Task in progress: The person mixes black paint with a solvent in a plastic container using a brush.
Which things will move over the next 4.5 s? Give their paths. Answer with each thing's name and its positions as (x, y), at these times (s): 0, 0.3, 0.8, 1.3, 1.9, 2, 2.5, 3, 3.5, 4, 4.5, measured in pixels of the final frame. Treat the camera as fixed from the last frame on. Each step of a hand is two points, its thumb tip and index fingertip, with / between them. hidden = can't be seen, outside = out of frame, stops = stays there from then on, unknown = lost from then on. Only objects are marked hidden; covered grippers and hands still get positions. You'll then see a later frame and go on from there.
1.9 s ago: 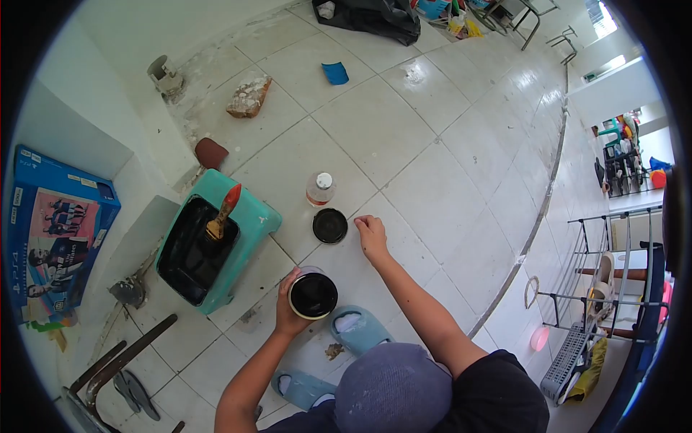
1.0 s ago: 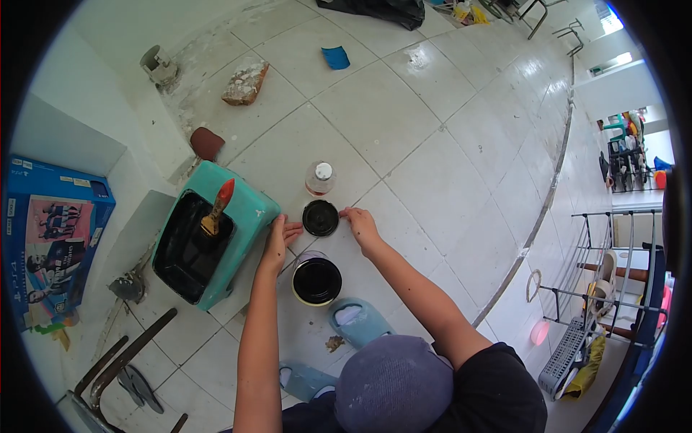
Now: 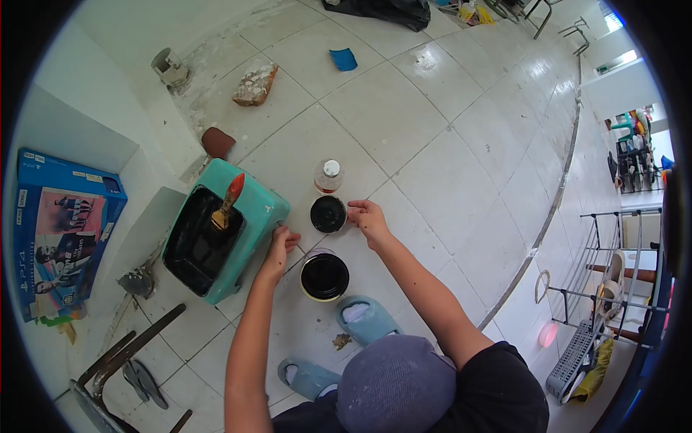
purple paint can: (324, 275) (324, 275) (324, 275) (324, 275) (325, 273) (327, 273) (343, 257) (380, 228) stops
round paint can lid: (328, 213) (350, 214) (329, 260) (318, 280) (324, 277) (325, 276) (344, 260) (384, 237) stops
clear solvent bottle with red label: (329, 176) (329, 176) (329, 176) (329, 176) (329, 176) (329, 176) (329, 176) (329, 176) (311, 234) (246, 341) (187, 302)
small white bottle cap: (332, 168) (332, 168) (332, 168) (332, 168) (332, 168) (332, 168) (332, 168) (332, 168) (297, 190) (235, 231) (143, 305)
left hand: (284, 229)/(287, 227) (264, 266)/(270, 261) (262, 304)/(267, 288) (278, 298)/(275, 277) (315, 283)/(289, 260) (314, 284)/(287, 259) (328, 271)/(303, 240) (329, 263)/(323, 233) (282, 328)/(249, 288) (263, 387)/(243, 345) (194, 354)/(152, 312)
right hand: (347, 212)/(347, 204) (370, 216)/(371, 201) (359, 258)/(354, 252) (341, 308)/(331, 302) (326, 283)/(351, 236) (323, 284)/(348, 246) (354, 253)/(354, 242) (346, 179)/(359, 142) (288, 239)/(312, 227) (229, 383)/(214, 359) (175, 326)/(131, 331)

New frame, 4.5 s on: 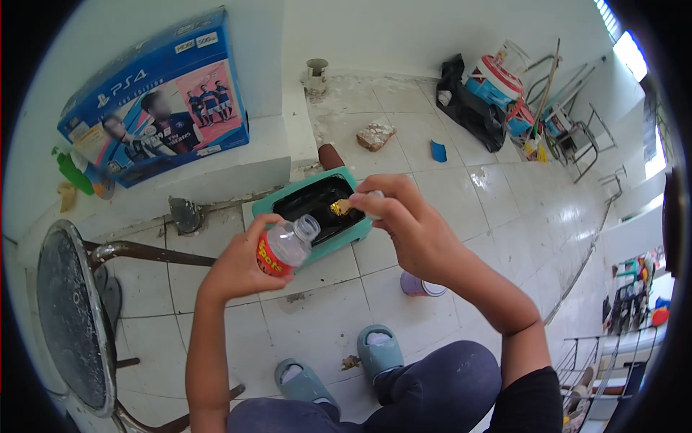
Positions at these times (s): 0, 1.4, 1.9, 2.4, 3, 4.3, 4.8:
clear solvent bottle with red label: (284, 247) (274, 231) (274, 232) (279, 229) (303, 244) (272, 293) (271, 284)
small white bottle cap: (374, 198) (379, 200) (380, 200) (375, 203) (333, 221) (281, 289) (268, 283)
left hand: (292, 283)/(282, 226) (264, 257)/(265, 217) (264, 257)/(266, 219) (268, 256)/(268, 216) (313, 279)/(313, 229) (273, 318)/(281, 283) (282, 305)/(273, 273)
right hand: (381, 226)/(350, 206) (393, 214)/(369, 188) (391, 212)/(372, 187) (387, 215)/(368, 191) (349, 231)/(328, 212) (381, 196)/(381, 200) (360, 187)/(359, 191)

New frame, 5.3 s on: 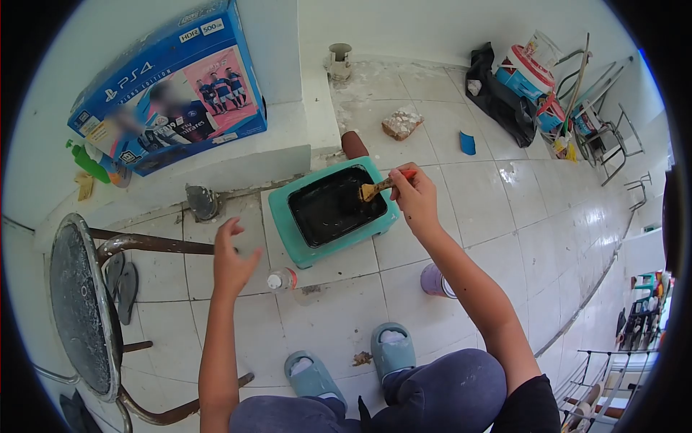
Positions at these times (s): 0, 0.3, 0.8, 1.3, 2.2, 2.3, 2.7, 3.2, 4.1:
paintbrush with red-tipped handle: (382, 185) (360, 187) (344, 195) (376, 179) (379, 185) (379, 184) (362, 188) (341, 196) (346, 190)
left hand: (259, 254)/(238, 219) (321, 249)/(275, 186) (325, 241)/(283, 184) (325, 243)/(291, 193) stops
right hand: (394, 170)/(393, 179) (367, 172)/(367, 178) (348, 179)/(349, 185) (380, 163)/(386, 167) (391, 178)/(380, 169) (394, 168)/(379, 161) (375, 169)/(367, 170) (340, 185)/(339, 185) (348, 172)/(345, 171)

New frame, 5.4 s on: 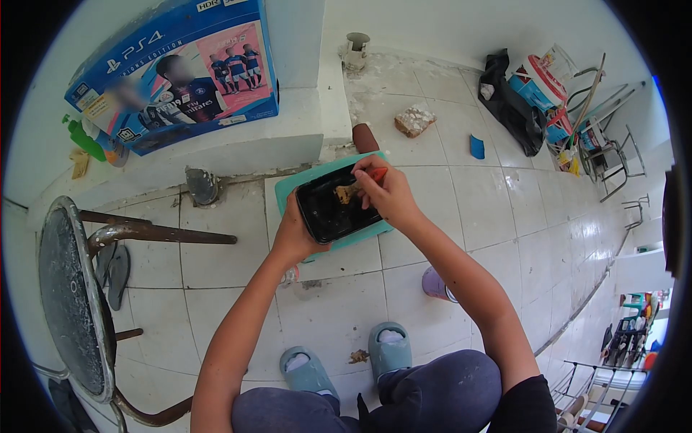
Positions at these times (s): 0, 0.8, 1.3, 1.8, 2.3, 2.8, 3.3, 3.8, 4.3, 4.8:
paintbrush with red-tipped handle: (355, 188) (387, 179) (352, 200) (373, 177) (358, 181) (383, 178) (392, 199) (368, 214) (346, 192) (383, 175)
right hand: (356, 173)/(356, 172) (386, 162)/(386, 157) (347, 190)/(345, 187) (378, 156)/(368, 141) (358, 165)/(354, 156) (383, 164)/(380, 157) (394, 186)/(391, 181) (370, 197)/(364, 198) (347, 183)/(340, 182) (384, 161)/(386, 158)

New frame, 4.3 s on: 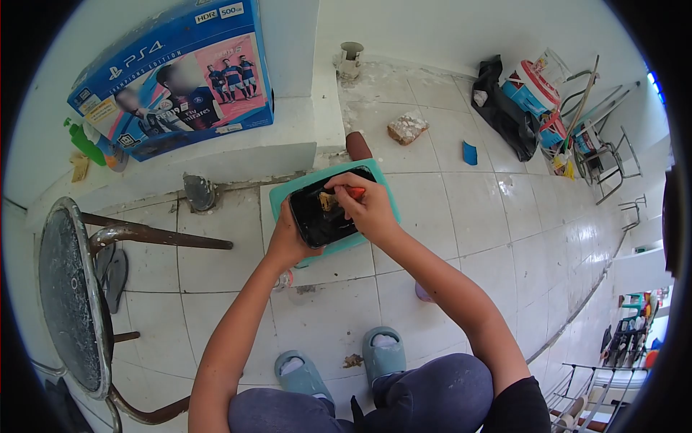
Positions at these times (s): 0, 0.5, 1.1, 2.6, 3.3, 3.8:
paintbrush with red-tipped handle: (336, 198) (373, 181) (381, 201) (332, 214) (379, 200) (384, 193)
right hand: (337, 189)/(331, 188) (373, 168)/(375, 164) (379, 187)/(380, 183) (331, 201)/(328, 197) (379, 188)/(381, 182) (390, 175)/(387, 169)

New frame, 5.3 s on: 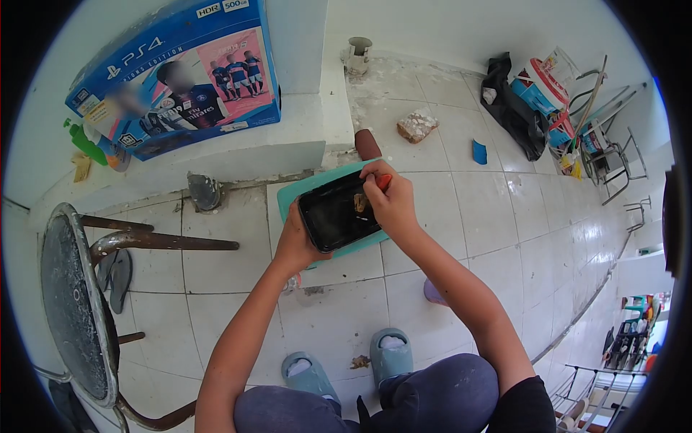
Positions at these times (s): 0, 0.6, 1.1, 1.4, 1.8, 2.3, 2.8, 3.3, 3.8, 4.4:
clear solvent bottle with red label: (292, 283) (292, 283) (292, 283) (292, 283) (292, 283) (292, 283) (292, 283) (317, 303) (349, 300) (376, 259)
small white bottle cap: hidden hidden hidden hidden hidden hidden (281, 283) (307, 306) (328, 296) (289, 260)
paintbrush with red-tipped handle: (367, 196) (353, 197) (386, 190) (395, 188) (360, 223) (383, 209) (387, 204) stops
left hand: (334, 250)/(307, 194) (335, 250)/(304, 193) (336, 250)/(307, 194) (335, 249)/(307, 193) (336, 250)/(308, 195) (337, 249)/(306, 192) (296, 269)/(272, 214) (310, 317)/(317, 298) (340, 305)/(328, 287) (302, 264)/(291, 255)
right hand: (366, 178)/(363, 180) (352, 182)/(352, 181) (384, 178)/(384, 170) (393, 178)/(389, 161) (360, 232)/(345, 207) (394, 200)/(408, 176) (422, 215)/(435, 192) (336, 314)/(332, 293) (349, 320)/(342, 285) (380, 281)/(388, 245)

